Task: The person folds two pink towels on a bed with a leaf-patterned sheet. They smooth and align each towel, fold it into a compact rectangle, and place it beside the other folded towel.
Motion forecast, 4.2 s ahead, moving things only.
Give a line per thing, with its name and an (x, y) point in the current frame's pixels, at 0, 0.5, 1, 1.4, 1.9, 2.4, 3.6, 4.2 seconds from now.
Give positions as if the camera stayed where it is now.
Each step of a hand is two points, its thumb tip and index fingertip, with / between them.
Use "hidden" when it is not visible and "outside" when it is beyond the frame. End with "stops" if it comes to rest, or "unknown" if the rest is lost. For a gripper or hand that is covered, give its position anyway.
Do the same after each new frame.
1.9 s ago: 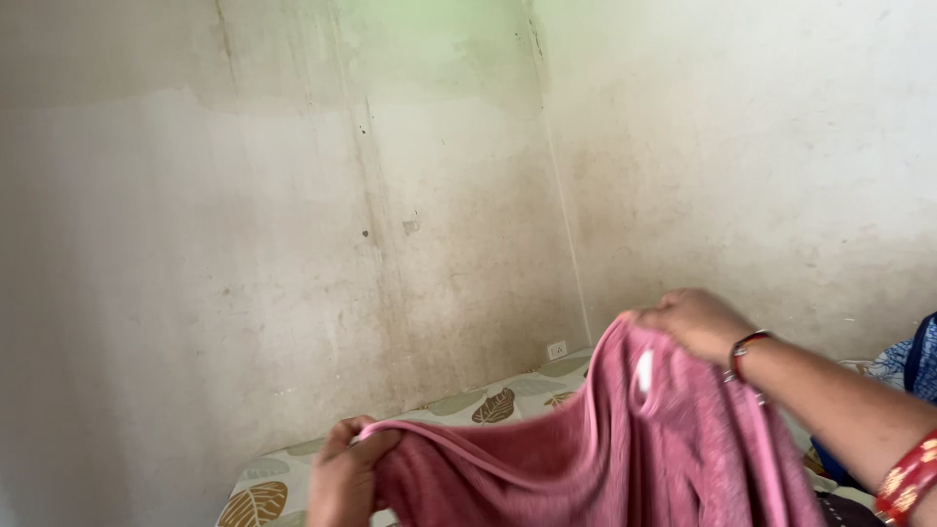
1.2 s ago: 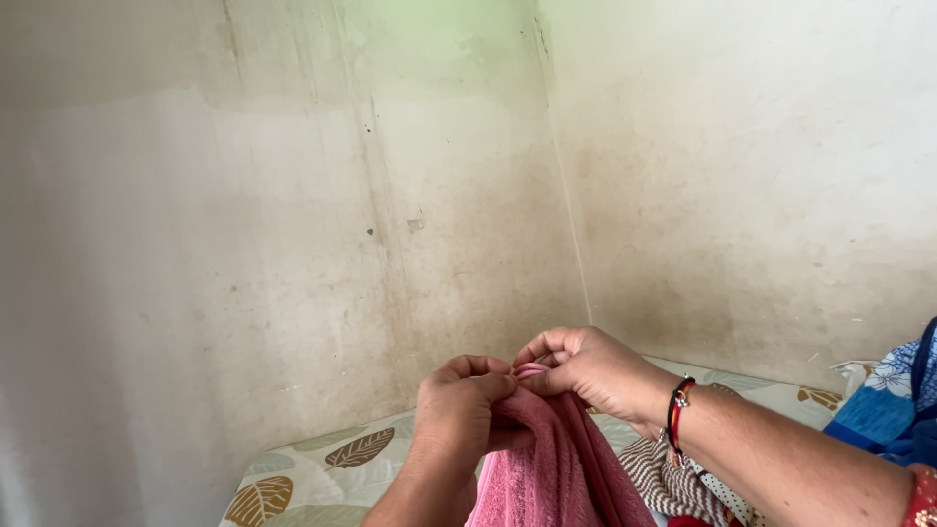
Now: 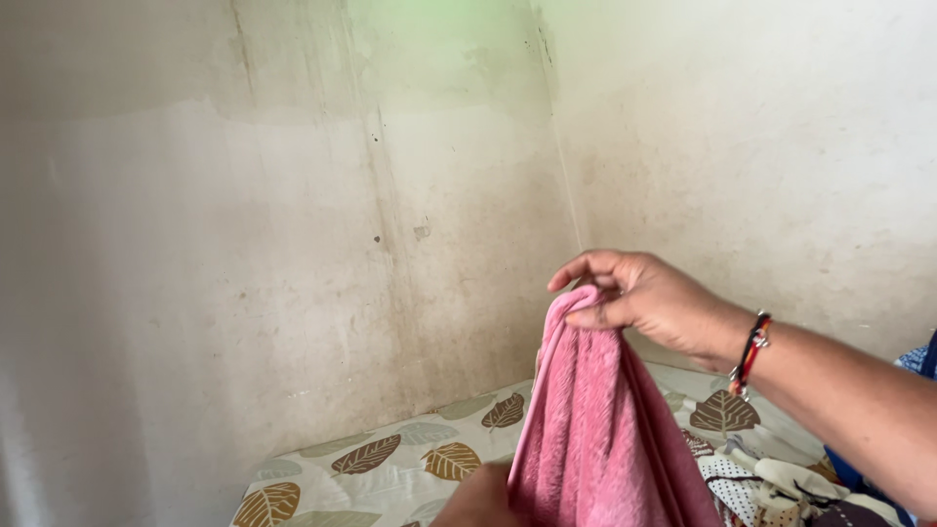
pink towel with embroidered lettering: (600, 432) (595, 406) (522, 369) (490, 370) (491, 332) (506, 327) (511, 349) (519, 319)
left hand: (551, 515)/(552, 447) (414, 411)/(423, 389) (384, 289)/(382, 275) (324, 304)/(332, 290) (306, 240)/(323, 218) (323, 243)/(328, 225) (369, 251)/(370, 259) (348, 252)/(351, 256)
right hand: (572, 318)/(554, 296) (655, 258)/(645, 234) (670, 223)/(670, 225) (635, 212)/(625, 221) (647, 150)/(630, 152) (643, 147)/(636, 145) (629, 205)/(621, 210) (628, 171)/(640, 177)

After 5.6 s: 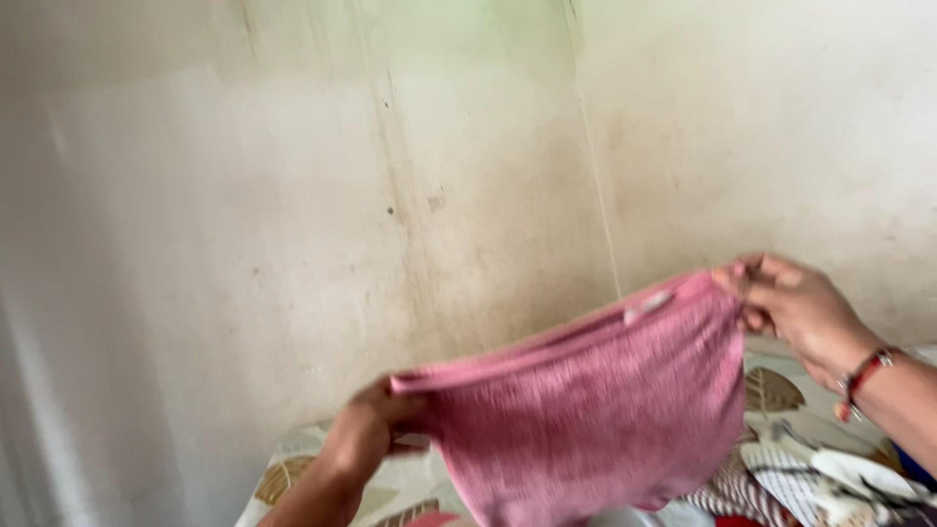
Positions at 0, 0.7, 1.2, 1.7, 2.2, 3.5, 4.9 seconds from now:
pink towel with embroidered lettering: (586, 417) outside outside outside outside outside outside
left hand: (416, 398)/(429, 396) outside outside outside outside outside outside
right hand: (725, 284)/(725, 291) outside outside outside outside outside outside

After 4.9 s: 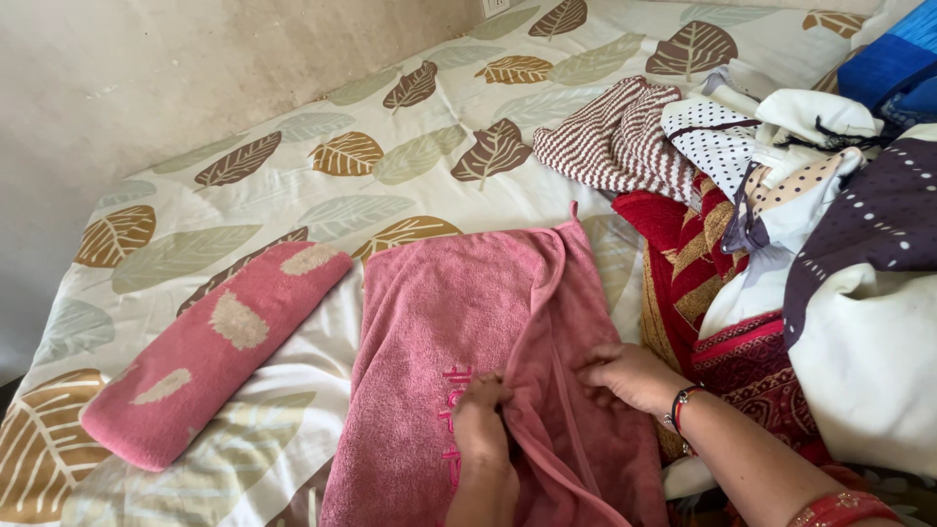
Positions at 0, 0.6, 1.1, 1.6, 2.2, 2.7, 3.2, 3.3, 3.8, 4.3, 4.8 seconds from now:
pink towel with embroidered lettering: (490, 378) (482, 360) (461, 314) (466, 327) (461, 323) (456, 317) (457, 326) (458, 329) (457, 326) (457, 324) (469, 315)
left hand: (505, 388)/(508, 380) (566, 391)/(580, 402) (477, 337)/(483, 331) (436, 357)/(424, 341) (424, 331)/(384, 315) (427, 308)/(424, 288) (456, 300)/(434, 277) (459, 303)/(442, 281) (439, 342)/(441, 285) (327, 306)/(331, 282) (421, 359)/(427, 333)
right hand: (582, 375)/(574, 372) (565, 335)/(554, 349) (496, 292)/(481, 283) (434, 327)/(434, 315) (474, 283)/(468, 281) (452, 294)/(447, 296) (453, 277)/(440, 286) (454, 279)/(445, 290) (437, 321)/(420, 321) (519, 245)/(505, 254) (478, 318)/(471, 317)

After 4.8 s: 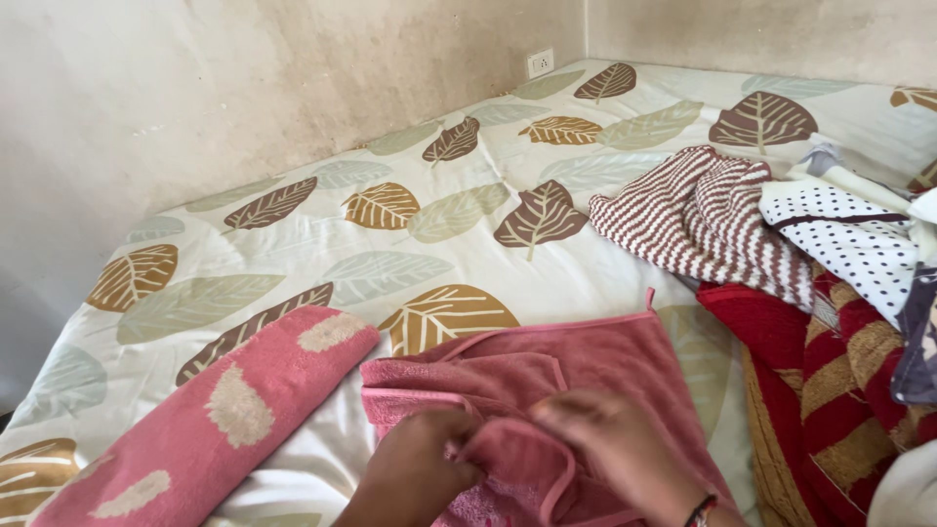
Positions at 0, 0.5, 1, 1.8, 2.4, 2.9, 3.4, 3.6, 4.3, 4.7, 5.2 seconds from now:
pink towel with embroidered lettering: (542, 417) (549, 414) (551, 412) (542, 432) (568, 407) (507, 519) outside outside outside outside outside
left hand: (479, 473)/(487, 436) (470, 501)/(470, 491) (489, 497)/(498, 485) (501, 401)/(491, 375) (500, 382)/(516, 364) (457, 455)/(469, 417) outside outside outside/(392, 516) (326, 517)/(350, 483) outside/(339, 508)
right hand: (552, 422)/(539, 416) (532, 453)/(521, 434) (515, 452)/(506, 448) (561, 375)/(552, 355) (636, 325)/(627, 322) (487, 389)/(460, 361) outside outside/(591, 473) (445, 492)/(435, 428) outside/(440, 440) (455, 451)/(463, 415)

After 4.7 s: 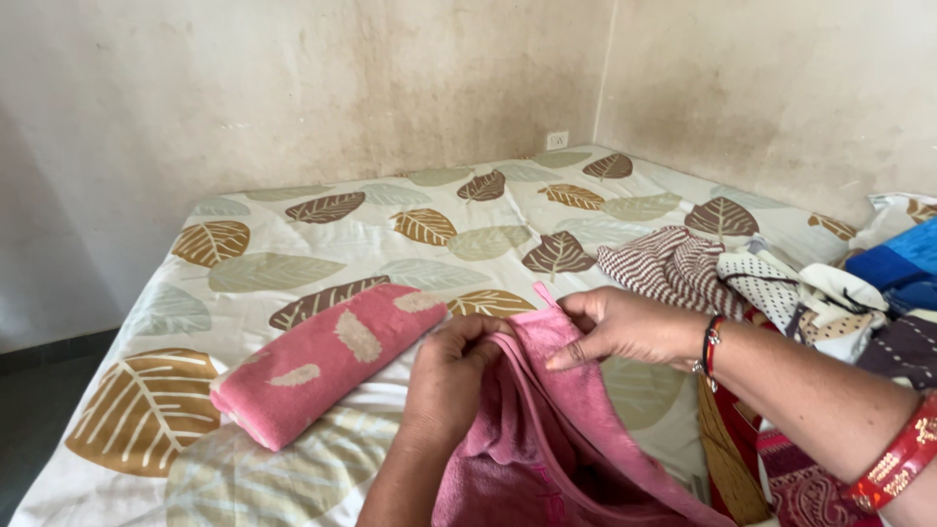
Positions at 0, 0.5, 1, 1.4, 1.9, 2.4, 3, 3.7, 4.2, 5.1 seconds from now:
pink towel with embroidered lettering: (549, 436) (571, 446) (592, 418) (691, 303) (805, 192) outside (813, 69) (844, 130) (866, 86) (627, 87)
left hand: (500, 345)/(506, 336) (531, 334)/(532, 321) (569, 293)/(556, 280) (557, 353)/(527, 329) (449, 82)/(459, 18) (517, 39)/(559, 62) outside (495, 101)/(508, 95) outside outside
right hand: (549, 357)/(536, 333) (553, 328)/(547, 325) (584, 283)/(563, 275) (746, 46)/(708, 49) outside outside outside outside outside outside

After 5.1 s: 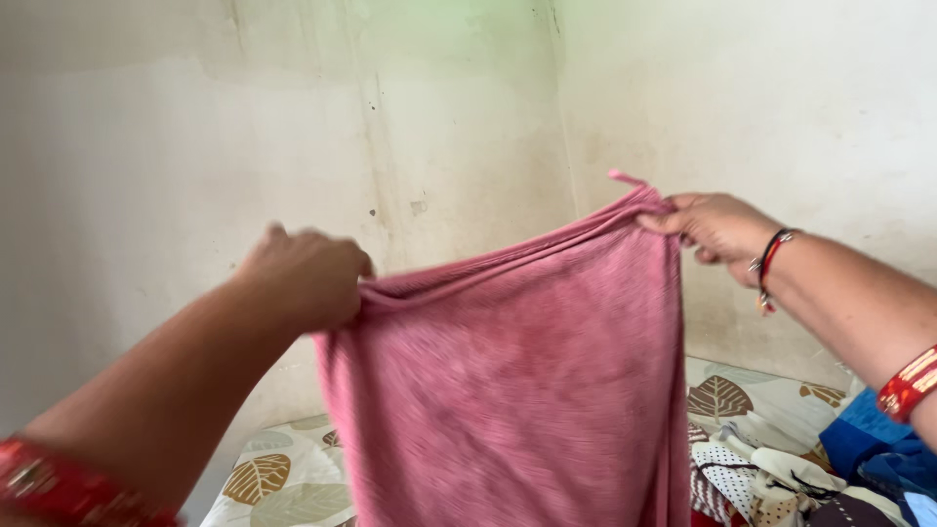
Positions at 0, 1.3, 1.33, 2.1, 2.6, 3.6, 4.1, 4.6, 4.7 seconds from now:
pink towel with embroidered lettering: (512, 388) (524, 384) (524, 384) (514, 352) (542, 489) outside outside outside outside
left hand: (350, 295)/(352, 270) (335, 274)/(339, 281) (336, 277)/(340, 283) (334, 239)/(342, 244) (440, 441)/(437, 441) outside outside outside outside
right hand: (641, 220)/(643, 225) (645, 214)/(637, 221) (644, 215)/(637, 222) (650, 190)/(644, 195) (625, 419)/(628, 415) outside outside outside outside

